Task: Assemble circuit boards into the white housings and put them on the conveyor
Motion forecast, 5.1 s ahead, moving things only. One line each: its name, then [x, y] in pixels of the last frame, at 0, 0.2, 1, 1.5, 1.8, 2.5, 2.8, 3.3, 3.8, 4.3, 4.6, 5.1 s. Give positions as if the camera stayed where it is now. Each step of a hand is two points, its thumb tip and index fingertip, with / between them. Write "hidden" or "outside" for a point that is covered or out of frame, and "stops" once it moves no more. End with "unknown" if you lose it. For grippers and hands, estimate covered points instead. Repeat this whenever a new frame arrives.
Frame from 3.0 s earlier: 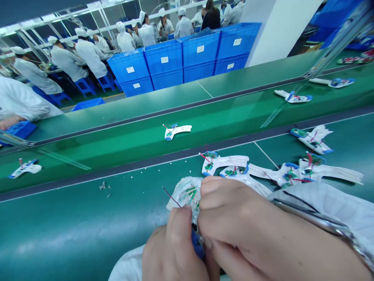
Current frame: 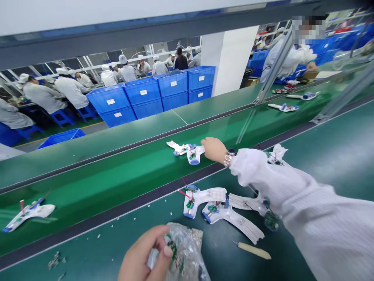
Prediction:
white housing with circuit board: [196, 154] [193, 199] hidden hidden hidden hidden hidden hidden hidden outside outside [186, 150]
right hand: [201, 152]/[202, 147] [198, 172]/[196, 172] unknown

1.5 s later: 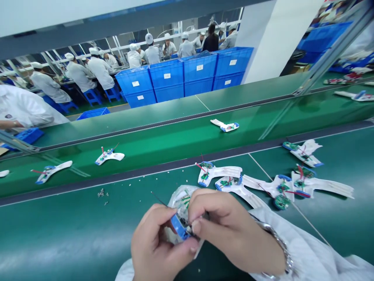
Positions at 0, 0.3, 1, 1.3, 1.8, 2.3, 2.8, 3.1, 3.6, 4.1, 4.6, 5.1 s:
white housing with circuit board: [187, 228] [178, 218] [180, 215] [182, 214] [186, 222] [189, 229] [193, 231] [191, 213] [214, 122] [231, 119] stops
white housing with circuit board: [109, 156] [109, 156] [109, 156] [109, 156] [109, 156] [109, 156] [109, 156] [109, 156] [109, 156] [167, 145] [198, 193] [191, 216]
left hand: [198, 238]/[180, 214] [182, 230]/[165, 210] [187, 225]/[175, 206] [181, 224]/[173, 201] [191, 240]/[186, 205] [201, 256]/[192, 209] [204, 232]/[194, 210] [200, 220]/[190, 193] [178, 201]/[175, 183] [162, 184]/[162, 179] [173, 193]/[185, 203] [172, 211]/[171, 191]
right hand: [190, 216]/[197, 233] [192, 210]/[181, 201] [186, 205]/[182, 216] [194, 201]/[197, 221] [200, 218]/[205, 241] [205, 226]/[217, 250] [204, 217]/[221, 243] [199, 209]/[210, 231] [213, 123]/[214, 124] [177, 155]/[177, 153] [216, 231]/[197, 223] [205, 249]/[192, 240]

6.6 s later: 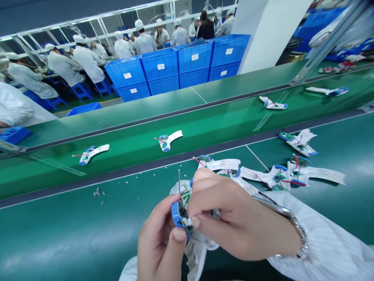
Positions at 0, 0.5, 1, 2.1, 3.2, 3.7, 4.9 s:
white housing with circuit board: [192, 229] [192, 227] [196, 238] [279, 92] stops
white housing with circuit board: [170, 140] [170, 140] [170, 140] [206, 124] hidden [174, 229] hidden
left hand: [182, 221]/[178, 197] [189, 223]/[188, 197] [199, 227]/[186, 208] [181, 198]/[183, 189] [191, 212]/[177, 198] [182, 224]/[180, 211] [178, 228]/[175, 200]
right hand: [196, 213]/[209, 232] [198, 214]/[220, 234] [208, 226]/[230, 251] [204, 130]/[206, 128] [187, 208]/[186, 208] [173, 223]/[189, 224] [191, 215]/[200, 239]

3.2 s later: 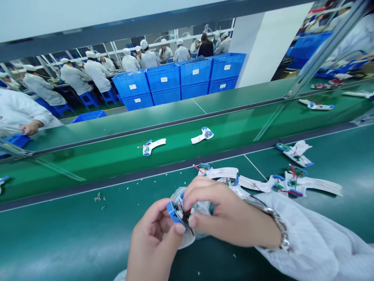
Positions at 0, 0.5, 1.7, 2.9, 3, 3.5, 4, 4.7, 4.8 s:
white housing with circuit board: [183, 221] [174, 217] [169, 216] [175, 225] [178, 219] [192, 127] stops
white housing with circuit board: [154, 146] [154, 146] [154, 146] [154, 146] [154, 146] [154, 146] [210, 119] [185, 189] [186, 191]
left hand: [189, 212]/[177, 201] [181, 227]/[179, 214] [177, 227]/[175, 201] [192, 235]/[178, 209] [188, 230]/[179, 205] [174, 198]/[166, 180] unknown
right hand: [186, 211]/[185, 211] [172, 224]/[187, 226] [189, 216]/[197, 239] [193, 228]/[213, 246] [194, 222]/[209, 239] [191, 133]/[193, 130] [209, 136]/[210, 134] [215, 209]/[214, 217] [212, 200]/[211, 211]

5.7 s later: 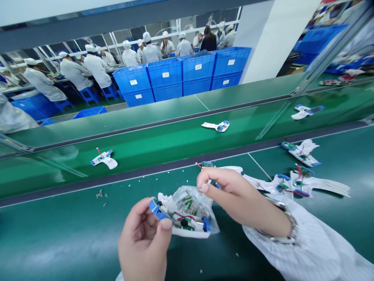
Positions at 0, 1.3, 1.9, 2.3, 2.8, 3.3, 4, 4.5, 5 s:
white housing with circuit board: [181, 222] [193, 232] [196, 233] [200, 248] [198, 139] [205, 124] stops
white housing with circuit board: [105, 159] [105, 159] [105, 159] [105, 159] [105, 159] [142, 184] [199, 222] [186, 223] [181, 218]
left hand: [169, 209]/[152, 200] [196, 233]/[187, 204] [200, 245]/[195, 208] [206, 239]/[196, 214] [188, 214]/[174, 185] [169, 205]/[169, 193] [182, 215]/[170, 188] [169, 214]/[162, 199] [167, 208]/[160, 197]
right hand: [201, 186]/[201, 195] [203, 217]/[212, 242] [208, 225]/[220, 249] [209, 232]/[227, 260] [203, 132]/[202, 137] unknown

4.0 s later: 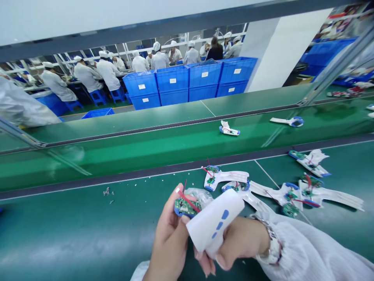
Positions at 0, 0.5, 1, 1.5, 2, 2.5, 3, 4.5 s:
white housing with circuit board: [210, 220] [200, 218] [194, 214] [206, 216] [209, 223] [208, 229] [211, 197] [228, 131]
white housing with circuit board: [223, 176] [223, 176] [223, 176] [223, 176] [223, 176] [223, 176] [223, 176] [212, 200]
left hand: [193, 212]/[180, 187] [180, 211]/[173, 196] [178, 206]/[170, 195] [188, 208]/[181, 196] [198, 226]/[191, 200] [205, 246]/[190, 212] [200, 214]/[186, 185] [202, 206]/[200, 190]
right hand: [221, 274]/[200, 264] [216, 210]/[205, 204] [196, 226]/[191, 233] [205, 197]/[207, 216] [209, 217]/[224, 239] [209, 233]/[234, 257] [201, 187]/[209, 200] [217, 238]/[206, 241]

